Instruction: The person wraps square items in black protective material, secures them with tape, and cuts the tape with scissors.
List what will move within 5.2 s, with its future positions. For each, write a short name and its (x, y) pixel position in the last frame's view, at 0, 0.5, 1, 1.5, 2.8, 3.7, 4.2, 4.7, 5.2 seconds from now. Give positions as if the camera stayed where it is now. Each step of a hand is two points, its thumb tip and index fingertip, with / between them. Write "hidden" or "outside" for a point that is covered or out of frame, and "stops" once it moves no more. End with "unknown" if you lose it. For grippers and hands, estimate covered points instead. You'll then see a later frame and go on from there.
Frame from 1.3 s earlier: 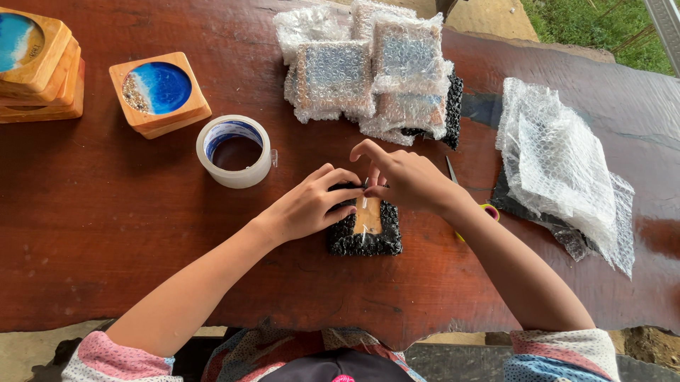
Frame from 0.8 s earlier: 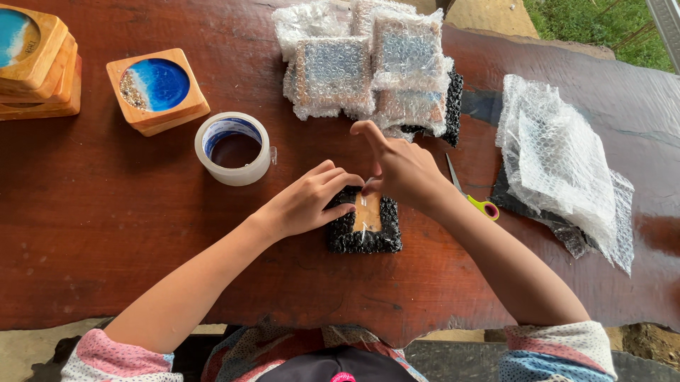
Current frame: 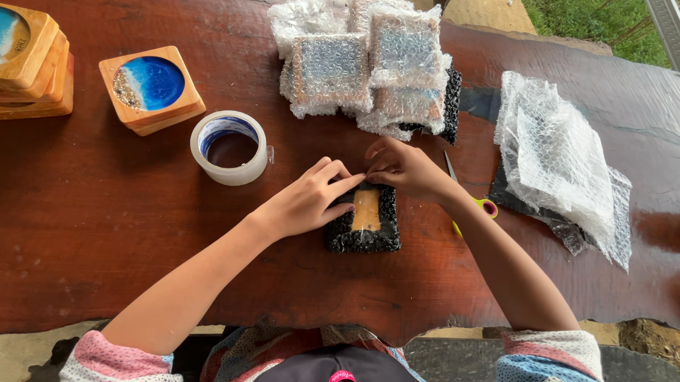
wooden coaster in black bubble wrap: (363, 216) (363, 215) (363, 217) (365, 215) (377, 180) (378, 177) (370, 178) stops
left hand: (353, 205)/(362, 180) (352, 207)/(365, 172) (355, 207)/(364, 181) (355, 206)/(350, 202) (361, 201)/(339, 135) (364, 208)/(375, 209) (352, 200)/(355, 210) (349, 199)/(350, 209) (352, 206)/(367, 193)
right hand: (367, 179)/(367, 157) (371, 168)/(370, 155) (381, 182)/(374, 177) (369, 195)/(367, 168) (385, 196)/(388, 186) (391, 181)/(399, 166) (403, 192)/(390, 167) (417, 197)/(386, 165) (372, 203)/(377, 199)

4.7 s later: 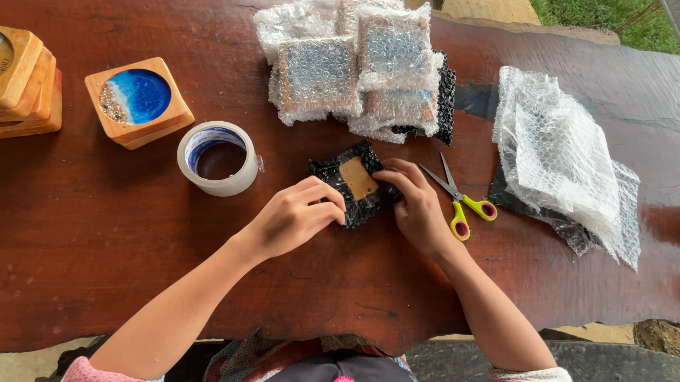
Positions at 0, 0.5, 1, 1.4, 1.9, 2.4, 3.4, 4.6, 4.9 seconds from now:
left hand: (337, 209)/(339, 219) (341, 216)/(355, 203) (346, 220)/(327, 227) (358, 232)/(350, 223) (351, 224)/(339, 211) (351, 224)/(346, 219) (352, 226)/(349, 220) (346, 233)/(341, 222) (353, 231)/(339, 219)
right hand: (409, 203)/(375, 172) (362, 212)/(366, 208) (365, 214)/(370, 211) (366, 214)/(369, 209) (358, 215)/(363, 202) (358, 217)/(363, 208) (355, 206)/(365, 204) (377, 219)/(360, 194) (372, 213)/(371, 164)

